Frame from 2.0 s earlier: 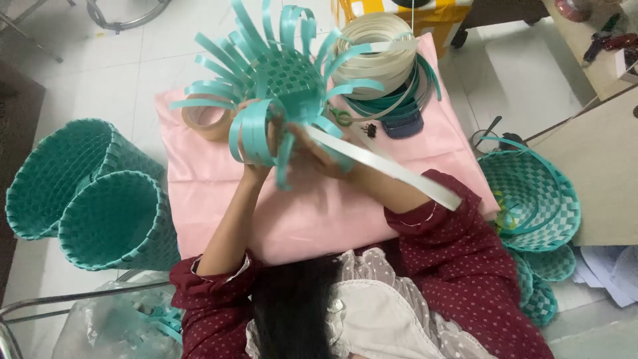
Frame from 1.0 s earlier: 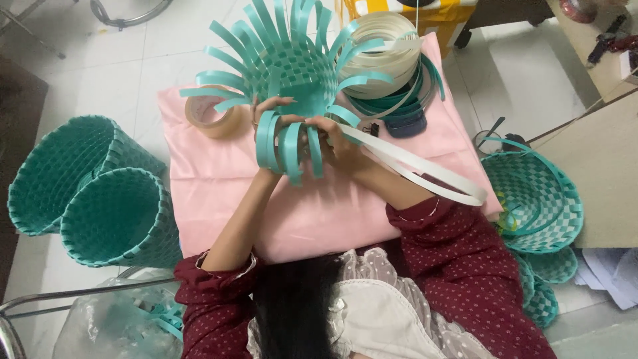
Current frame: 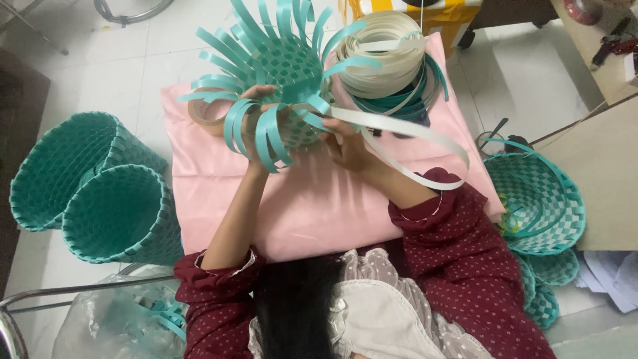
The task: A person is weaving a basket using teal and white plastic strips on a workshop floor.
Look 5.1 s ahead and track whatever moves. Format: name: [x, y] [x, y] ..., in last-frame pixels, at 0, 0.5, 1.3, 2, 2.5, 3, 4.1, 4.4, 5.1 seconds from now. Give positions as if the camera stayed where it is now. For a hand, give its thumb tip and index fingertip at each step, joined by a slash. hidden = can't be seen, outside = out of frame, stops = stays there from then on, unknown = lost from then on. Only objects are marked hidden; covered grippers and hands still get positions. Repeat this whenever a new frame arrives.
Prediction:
long white plastic strip: [414, 130] [396, 35] [402, 108] [404, 145] [406, 149] [401, 121] [393, 165] [388, 131] [387, 130]
left hand: [296, 125]/[296, 115] [297, 125]/[297, 117] [298, 120]/[296, 113] [303, 121]/[297, 90] [301, 117]/[298, 109] [274, 100]/[274, 86] [283, 103]/[280, 94] [283, 104]/[280, 97] [287, 108]/[283, 105]
right hand: [323, 132]/[320, 120] [330, 120]/[331, 101] [316, 116]/[323, 106] [323, 102]/[319, 95] [320, 110]/[317, 102] [317, 113]/[318, 93] [304, 135]/[310, 131] [301, 137]/[307, 122] [303, 135]/[310, 113]

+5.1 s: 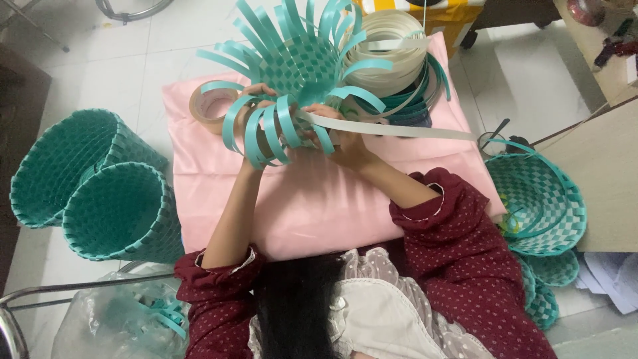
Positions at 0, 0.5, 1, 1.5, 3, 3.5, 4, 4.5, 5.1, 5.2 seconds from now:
long white plastic strip: [389, 130] [393, 124] [399, 116] [405, 171] [403, 145] [396, 138] [394, 113] [396, 123] [388, 100] [389, 80]
left hand: [288, 107]/[285, 104] [293, 112]/[289, 111] [298, 116]/[293, 115] [295, 116]/[291, 114] [300, 122]/[297, 105] [282, 114]/[276, 91] [282, 116]/[274, 93] [291, 114]/[282, 93] [291, 104]/[283, 106] [289, 102]/[280, 105]
right hand: [305, 134]/[312, 112] [315, 123]/[314, 101] [328, 114]/[317, 109] [315, 126]/[304, 119] [309, 114]/[308, 115] [325, 119]/[329, 102] [320, 114]/[318, 87] [331, 113]/[327, 99] [329, 107]/[325, 103] [333, 106]/[330, 106]

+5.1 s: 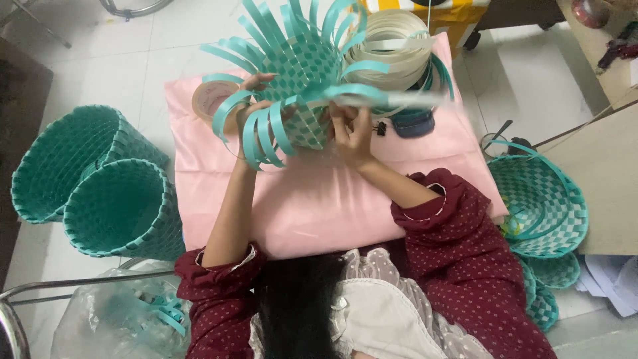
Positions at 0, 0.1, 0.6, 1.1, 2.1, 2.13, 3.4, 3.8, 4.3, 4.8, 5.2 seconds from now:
long white plastic strip: [394, 100] [396, 79] [397, 101] [396, 104] [397, 113] [395, 103] [396, 81] [400, 89] [401, 80] [399, 49] [400, 72]
left hand: [296, 102]/[289, 104] [294, 100]/[285, 103] [289, 107]/[276, 115] [286, 103]/[271, 106] [284, 93]/[268, 84] [283, 92]/[266, 82] [292, 105]/[278, 110] [289, 105]/[276, 111] [285, 103]/[272, 110] [281, 100]/[270, 109] [279, 96]/[271, 96]
right hand: [335, 105]/[331, 101] [338, 104]/[335, 105] [335, 110]/[328, 85] [330, 110]/[325, 83] [319, 136]/[326, 113] [319, 136]/[321, 112] [341, 109]/[320, 94] [339, 110]/[323, 99] [334, 113]/[337, 113] [338, 99]/[343, 87] [332, 108]/[329, 87]

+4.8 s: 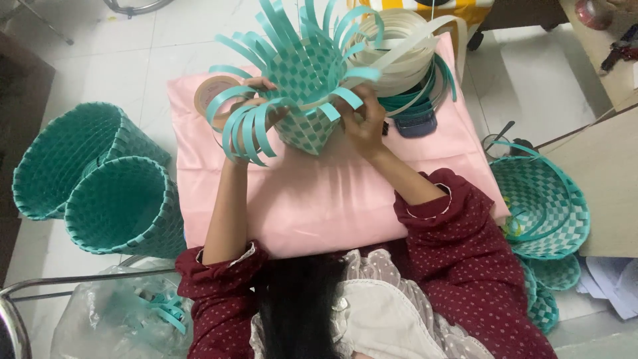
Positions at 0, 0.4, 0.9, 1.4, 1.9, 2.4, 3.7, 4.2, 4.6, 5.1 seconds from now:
long white plastic strip: [402, 49] [403, 71] [406, 72] [405, 62] [412, 75] [401, 47] [411, 85] stops
small black binder clip: [385, 129] [385, 129] [385, 129] [385, 129] [385, 129] [385, 129] [383, 129] [380, 143] [333, 168] [315, 144]
left hand: [283, 99]/[272, 108] [282, 95]/[274, 95] [283, 95]/[273, 97] [282, 102]/[269, 111] [286, 103]/[274, 110] [293, 105]/[283, 109] [296, 106]/[290, 107] [300, 111]/[295, 109] [301, 111]/[296, 107] [295, 109]/[293, 102]
right hand: [341, 99]/[346, 86] [335, 107]/[331, 86] [346, 90]/[340, 103] [343, 90]/[341, 79] [336, 97]/[331, 68] [345, 89]/[329, 72] [370, 130]/[385, 115] [364, 142]/[377, 141] [334, 171]/[329, 163] [324, 147]/[319, 131]

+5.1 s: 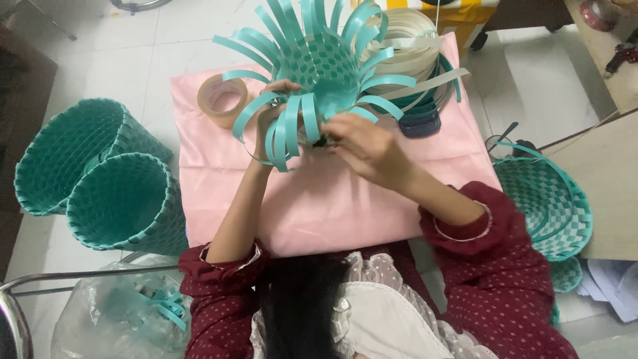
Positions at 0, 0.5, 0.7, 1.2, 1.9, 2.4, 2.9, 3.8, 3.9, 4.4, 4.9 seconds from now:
long white plastic strip: [417, 88] [432, 78] [423, 80] [422, 82] [420, 80] [433, 76] [416, 75] [412, 73] [415, 71] [411, 69] [415, 74]
small black binder clip: [321, 142] [329, 92] [323, 90] [318, 97] [306, 97] [284, 103] [284, 108] [296, 118] [298, 115] [295, 119] [292, 118]
left hand: [300, 106]/[297, 100] [291, 100]/[293, 89] [301, 103]/[295, 93] [290, 102]/[291, 90] [309, 108]/[297, 94] [265, 89]/[270, 69] [266, 97]/[271, 94] [289, 111]/[295, 103] [292, 115]/[295, 107] [291, 115]/[280, 109] [289, 115]/[277, 108]
right hand: [329, 145]/[325, 129] [331, 97]/[348, 88] [320, 99]/[331, 92] [318, 104]/[332, 97] [310, 107]/[314, 87] [375, 99]/[375, 93] [377, 110]/[368, 88] [310, 121]/[297, 109] [309, 118]/[299, 106] [307, 120]/[305, 115] [292, 127]/[297, 114]

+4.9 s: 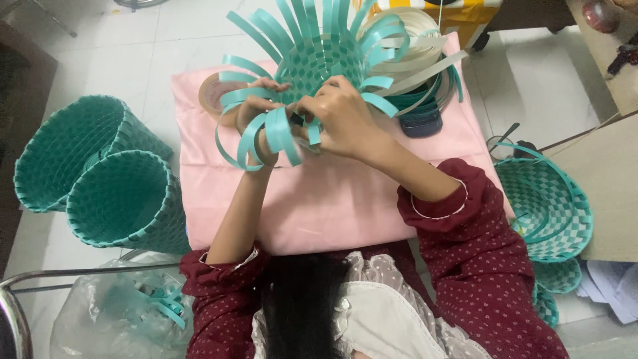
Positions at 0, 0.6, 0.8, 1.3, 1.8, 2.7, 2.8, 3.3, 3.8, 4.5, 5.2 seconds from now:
unfinished teal and white woven basket: [314, 77] [306, 76] [309, 76] [311, 77] [310, 77] [303, 72] [304, 72] [301, 75] [300, 76] [307, 77] [284, 82]
long white plastic strip: [421, 76] [412, 63] [413, 61] [417, 61] [417, 64] [409, 49] [409, 49] [409, 50] [412, 58] [408, 49] [399, 58]
small black binder clip: [297, 118] [294, 105] [301, 103] [298, 105] [295, 114] [296, 100] [295, 100] [293, 100] [300, 107] [288, 98] [254, 97]
left hand: [295, 115]/[283, 108] [284, 108]/[271, 104] [282, 106]/[269, 105] [285, 103]/[281, 110] [297, 110]/[288, 103] [269, 96]/[259, 97] [270, 96]/[257, 95] [278, 97]/[256, 81] [279, 102]/[250, 70] [256, 101]/[239, 56] [219, 89]/[206, 67]
right hand: [297, 127]/[302, 115] [326, 117]/[299, 93] [319, 108]/[305, 97] [299, 107]/[310, 100] [301, 118]/[309, 110] [320, 100]/[297, 96] [316, 101]/[295, 93] [319, 91]/[306, 94] [319, 100]/[325, 105] [338, 136]/[349, 133] [311, 121]/[338, 64]

